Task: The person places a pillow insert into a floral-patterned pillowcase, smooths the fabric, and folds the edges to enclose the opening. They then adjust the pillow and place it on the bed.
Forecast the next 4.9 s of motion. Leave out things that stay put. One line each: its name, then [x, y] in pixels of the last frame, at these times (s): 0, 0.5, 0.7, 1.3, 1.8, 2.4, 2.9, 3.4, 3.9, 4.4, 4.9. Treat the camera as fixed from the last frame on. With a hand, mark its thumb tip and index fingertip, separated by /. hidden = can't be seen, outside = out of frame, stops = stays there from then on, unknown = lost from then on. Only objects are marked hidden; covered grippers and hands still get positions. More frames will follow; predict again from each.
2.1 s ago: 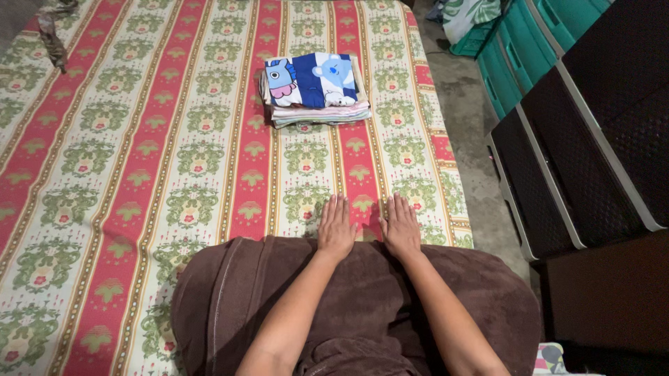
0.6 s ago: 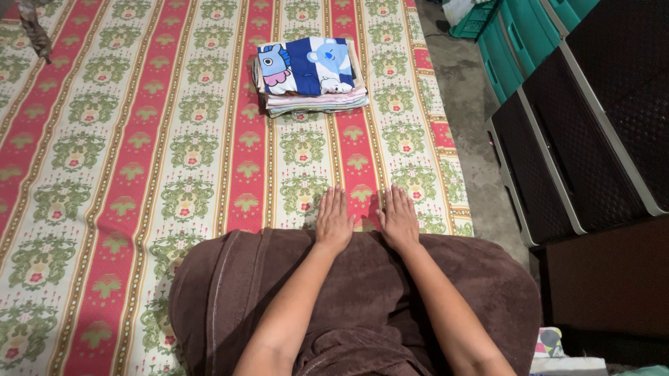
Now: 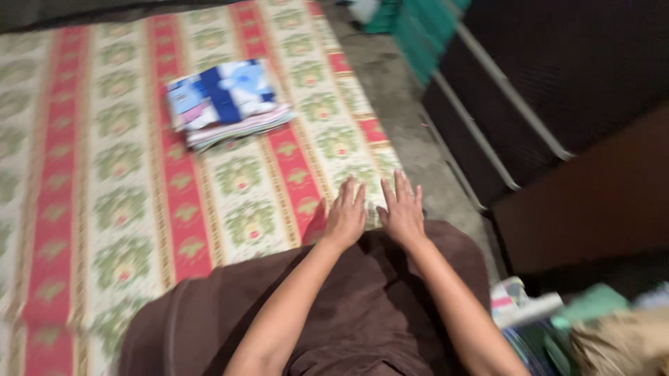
green teddy-print and yellow pillow inserts: hidden outside outside outside [431, 201] [354, 242] [347, 197] stops
white and gray floral pillowcase: hidden hidden hidden hidden hidden hidden hidden hidden hidden [280, 121] [231, 106]
stack of folded colorful pillowcases: [227, 102] [227, 102] [227, 102] [227, 102] [227, 102] [227, 102] [227, 102] [254, 102] [253, 95] [240, 81] [132, 100]
left hand: [365, 212]/[361, 185] [544, 261]/[569, 239] [589, 310]/[616, 294] outside [389, 205]/[411, 186] [237, 204]/[246, 206] [288, 141]/[278, 107] [254, 100]/[247, 102] [285, 124]/[276, 96] [244, 91]/[240, 81] [151, 137]/[164, 129]
right hand: [379, 209]/[384, 178] [648, 296]/outside [648, 368]/outside outside [386, 264]/[410, 228] [309, 329]/[280, 299] [314, 159]/[314, 154] [302, 131]/[299, 133] [299, 133]/[296, 127] [299, 128]/[298, 121] [189, 121]/[194, 122]

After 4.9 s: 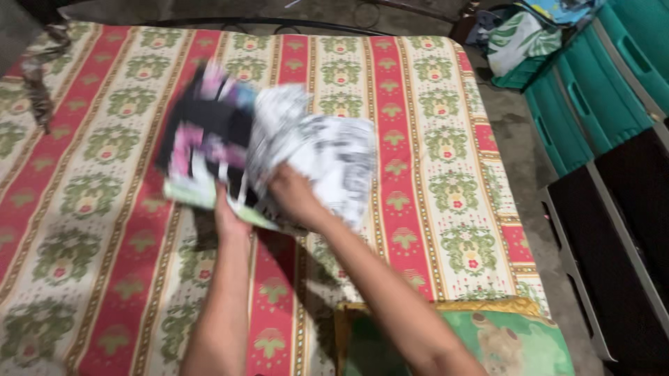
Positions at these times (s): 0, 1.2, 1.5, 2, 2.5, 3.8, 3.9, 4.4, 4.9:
white and gray floral pillowcase: [319, 167] [430, 368] [438, 375] [470, 309] outside outside outside outside [241, 272]
stack of folded colorful pillowcases: [211, 141] [176, 188] stops
left hand: [221, 181]/[236, 171] [377, 337]/[372, 324] outside/[413, 371] outside/[387, 335] outside [383, 359]/[370, 341] outside/[392, 355] outside outside
right hand: [268, 178]/[272, 177] outside outside [591, 324]/[582, 322] outside/[578, 361] outside outside outside/[486, 340] [376, 177]/[364, 169]

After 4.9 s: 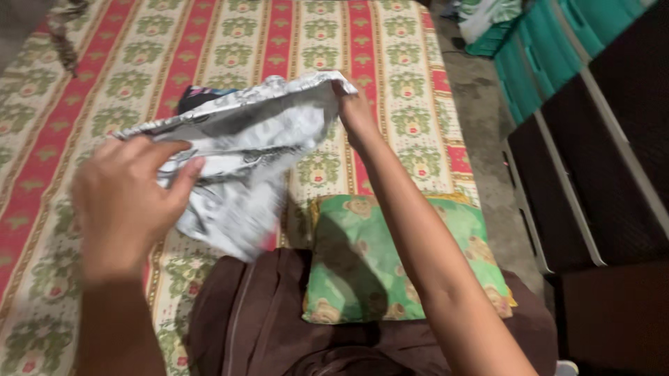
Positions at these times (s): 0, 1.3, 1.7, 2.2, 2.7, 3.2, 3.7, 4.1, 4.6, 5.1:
green teddy-print and yellow pillow inserts: [397, 259] [384, 255] [376, 254] [387, 258] [391, 213] [402, 217] [400, 239] [399, 252] [386, 228] [391, 211]
white and gray floral pillowcase: [240, 151] [270, 186] stops
left hand: [213, 164]/[191, 149] [350, 214]/[345, 196] [361, 202]/[352, 197] [337, 229]/[342, 199] [376, 262]/[380, 252] [363, 253]/[381, 229] [356, 280]/[375, 256] [383, 234]/[382, 246] [362, 220]/[366, 222] [394, 261]/[399, 194]
right hand: [337, 84]/[330, 82] [416, 203]/[435, 206] [409, 194]/[421, 191] [403, 233]/[394, 197] [380, 196]/[384, 166] [383, 283]/[394, 245] [417, 282]/[407, 255] [420, 292]/[406, 263] [394, 230]/[380, 197] [399, 220]/[378, 194]

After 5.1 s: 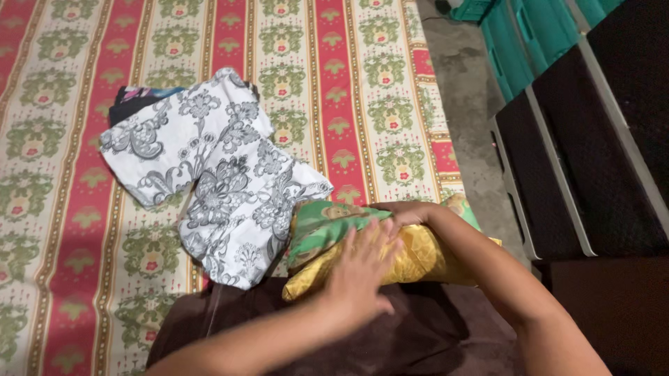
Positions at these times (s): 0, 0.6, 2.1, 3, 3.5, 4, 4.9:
green teddy-print and yellow pillow inserts: [382, 245] [380, 275] [412, 288] [394, 306] [420, 271] [419, 266] [438, 284]
white and gray floral pillowcase: [246, 209] [246, 209] [258, 210] [260, 212] [273, 237] [278, 236] [289, 228]
left hand: [389, 302]/[390, 226] [350, 299]/[362, 223] [290, 229]/[289, 223] [295, 214]/[302, 217] [339, 261]/[339, 247] [304, 314]/[308, 270] [435, 238]/[432, 238]
right hand: [391, 242]/[367, 208] [391, 290]/[374, 231] [402, 295]/[396, 271] [376, 322]/[371, 268] [370, 274]/[378, 234] [372, 259]/[389, 224] [340, 269]/[348, 255]

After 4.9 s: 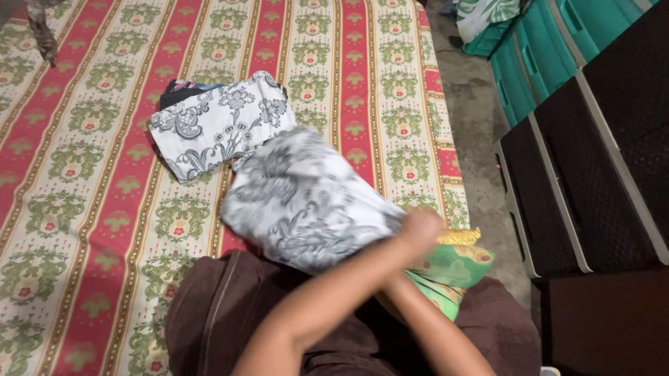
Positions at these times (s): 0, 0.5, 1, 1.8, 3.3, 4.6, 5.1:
green teddy-print and yellow pillow inserts: [439, 272] [413, 256] [403, 254] [424, 276] [474, 281] [375, 293] hidden
white and gray floral pillowcase: [308, 204] [355, 171] [347, 171] [343, 201] [372, 190] [405, 204] [390, 216]
left hand: [440, 231]/[437, 231] [357, 236]/[355, 225] [354, 213]/[353, 208] [390, 272]/[384, 270] [406, 307]/[404, 255] [355, 252]/[372, 232] [395, 346]/[400, 311]
right hand: [349, 250]/[357, 238] [379, 187]/[385, 174] [369, 192]/[372, 185] [359, 217]/[362, 207] [407, 256]/[409, 244] [440, 289]/[434, 271] [416, 258]/[414, 243]

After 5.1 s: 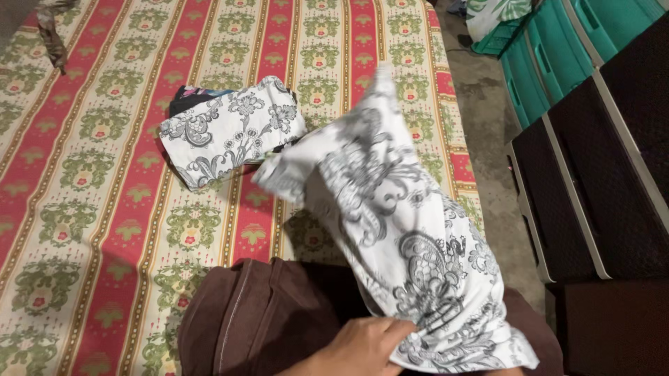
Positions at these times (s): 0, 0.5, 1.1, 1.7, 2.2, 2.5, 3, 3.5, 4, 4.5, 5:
white and gray floral pillowcase: [397, 225] [377, 238] [366, 226] [367, 244] [361, 237] [356, 222] [353, 223] [354, 225] [351, 229] [360, 241] [361, 244]
left hand: [404, 360]/[409, 323] [391, 292]/[383, 265] [326, 197]/[302, 176] [417, 320]/[421, 276] [409, 339]/[409, 306] [384, 295]/[383, 269] [354, 285]/[359, 269] [354, 273]/[364, 263] [399, 314]/[414, 287] [442, 362]/[452, 330] outside/[438, 363]
right hand: [424, 268]/[421, 252] [374, 224]/[375, 211] [395, 237]/[396, 224] [458, 261]/[463, 234] [400, 255]/[399, 233] [452, 355]/[431, 350] [392, 309]/[389, 299] [395, 317]/[392, 311] [394, 304]/[394, 302] [386, 332]/[382, 322] [443, 265]/[450, 254]

